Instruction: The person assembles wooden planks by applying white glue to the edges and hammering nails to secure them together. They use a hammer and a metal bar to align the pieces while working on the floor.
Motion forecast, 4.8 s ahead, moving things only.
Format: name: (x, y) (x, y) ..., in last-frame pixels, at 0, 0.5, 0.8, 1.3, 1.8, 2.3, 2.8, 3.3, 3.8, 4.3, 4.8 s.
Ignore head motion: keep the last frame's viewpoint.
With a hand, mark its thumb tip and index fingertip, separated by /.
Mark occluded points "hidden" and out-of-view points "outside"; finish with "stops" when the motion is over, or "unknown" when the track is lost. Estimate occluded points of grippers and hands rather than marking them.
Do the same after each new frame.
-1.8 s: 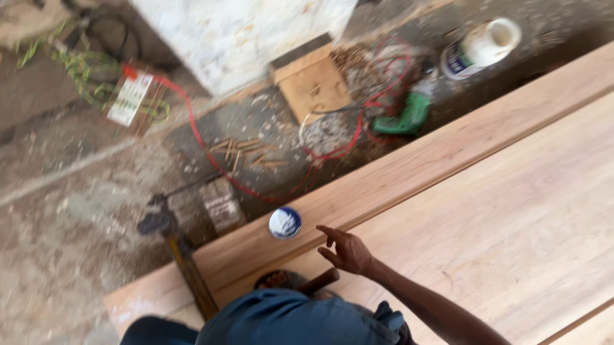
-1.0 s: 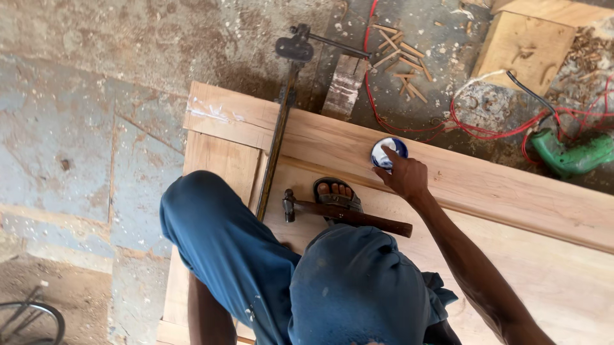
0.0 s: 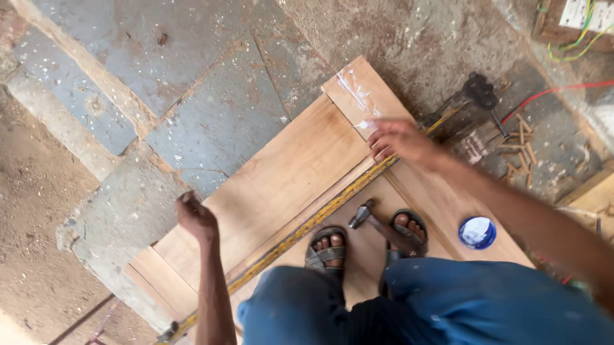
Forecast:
left hand: (188, 190)/(189, 189) (190, 205)/(191, 213) (190, 209)/(192, 217) (191, 212)/(193, 217) (188, 209)/(189, 216) (187, 209)/(190, 216) (191, 209)/(192, 214) (196, 211)/(195, 213) (197, 213)/(196, 216) (193, 210)/(194, 215) (189, 211)/(191, 218)
right hand: (379, 136)/(363, 122) (371, 138)/(378, 114) (361, 151)/(396, 135) (374, 150)/(400, 135) (369, 153)/(385, 129) (368, 150)/(371, 122) (360, 146)/(372, 119) (339, 110)/(352, 77) (333, 116)/(343, 78) (357, 158)/(376, 133) (370, 158)/(394, 135)

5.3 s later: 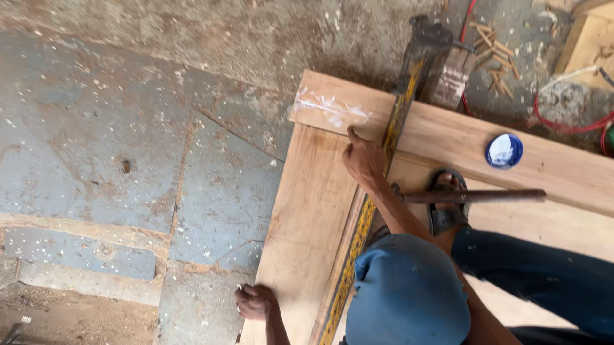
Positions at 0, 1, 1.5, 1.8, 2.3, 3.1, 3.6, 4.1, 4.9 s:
blue lid with white glue: (504, 150) (504, 150) (504, 150) (504, 150) (504, 150) (504, 150) (501, 152) (505, 135) (490, 112)
right hand: (350, 142)/(352, 120) (359, 129)/(378, 107) (353, 133)/(377, 110) (355, 127)/(372, 105) (355, 129)/(377, 107) (348, 135)/(361, 109) (496, 159)/(499, 149) (511, 156)/(498, 151) (354, 140)/(375, 111)

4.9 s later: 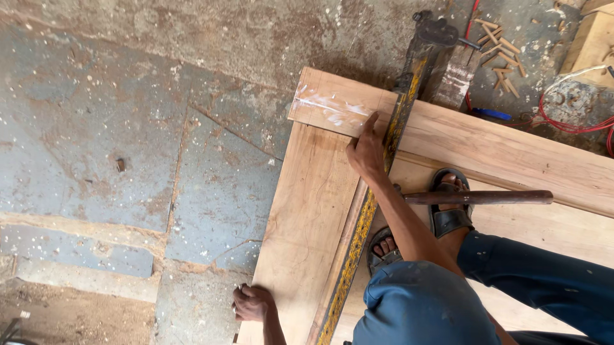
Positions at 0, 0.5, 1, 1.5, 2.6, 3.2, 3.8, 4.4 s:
left hand: (239, 285)/(245, 286) (240, 284)/(245, 285) (239, 265)/(241, 268) (233, 289)/(236, 289) (239, 280)/(241, 283) (250, 283)/(250, 282) (247, 284)/(251, 283) (243, 283)/(246, 282)
right hand: (354, 138)/(376, 109) (365, 138)/(387, 110) (445, 89)/(467, 66) (469, 102)/(529, 80) (398, 140)/(391, 120) (336, 114)/(317, 95) (335, 124)/(322, 102) (406, 145)/(413, 116)

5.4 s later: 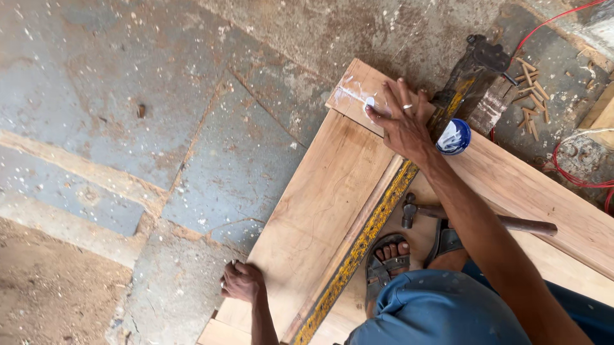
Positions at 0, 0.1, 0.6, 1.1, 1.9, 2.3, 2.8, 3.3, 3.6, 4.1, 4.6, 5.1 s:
right hand: (385, 124)/(366, 110) (386, 116)/(368, 102) (373, 112)/(354, 100) (360, 98)/(339, 85) (386, 105)/(369, 97) (353, 134)/(389, 101) (322, 120)/(362, 80) (348, 100)/(348, 68) (366, 114)/(353, 92) (371, 106)/(357, 96) (328, 121)/(345, 90) (336, 133)/(357, 101)

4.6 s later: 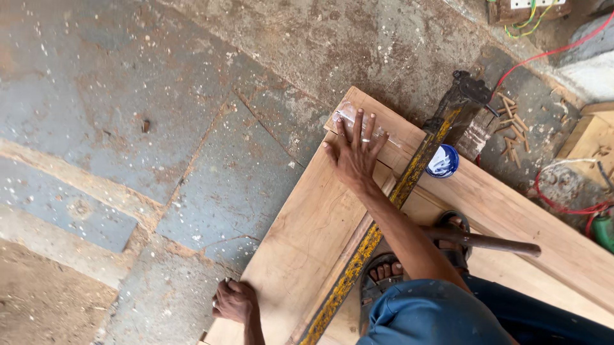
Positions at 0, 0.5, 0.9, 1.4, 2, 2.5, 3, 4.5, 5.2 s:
left hand: (229, 280)/(227, 280) (229, 285)/(230, 286) (230, 286)/(231, 285) (234, 286)/(234, 285) (234, 285)/(233, 283) (226, 285)/(227, 287) (221, 284)/(226, 287) (226, 292)/(228, 292) (217, 285)/(219, 286)
right hand: (325, 143)/(341, 116) (332, 155)/(352, 126) (340, 157)/(359, 129) (347, 158)/(368, 135) (363, 157)/(385, 133) (361, 158)/(392, 136) (338, 162)/(360, 134) (310, 152)/(352, 138) (342, 144)/(372, 128)

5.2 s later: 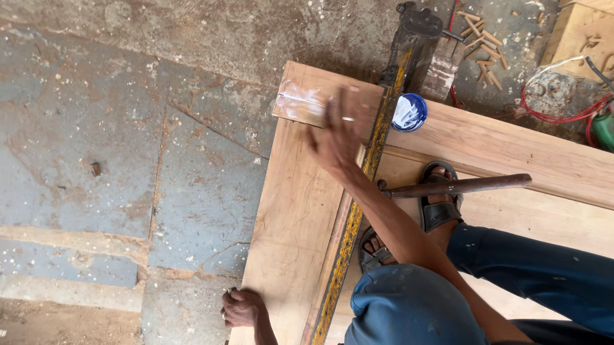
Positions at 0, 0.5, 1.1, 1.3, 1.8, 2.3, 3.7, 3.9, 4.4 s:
hammer with wooden handle: (454, 186) (454, 186) (454, 186) (454, 186) (454, 186) (454, 186) (454, 186) (454, 186) (459, 152)
left hand: (230, 289)/(234, 289) (230, 291)/(235, 289) (233, 287)/(235, 287) (238, 289)/(238, 288) (240, 287)/(244, 288) (242, 284)/(244, 283) (249, 254)/(246, 248) (312, 218)/(304, 212) (311, 196)/(301, 187)
right hand: (300, 122)/(327, 95) (326, 141)/(358, 141) (309, 147)/(335, 101) (307, 148)/(320, 106) (334, 142)/(327, 98) (322, 121)/(328, 75) (302, 157)/(270, 117) (410, 180)/(396, 147) (448, 153)/(439, 130)

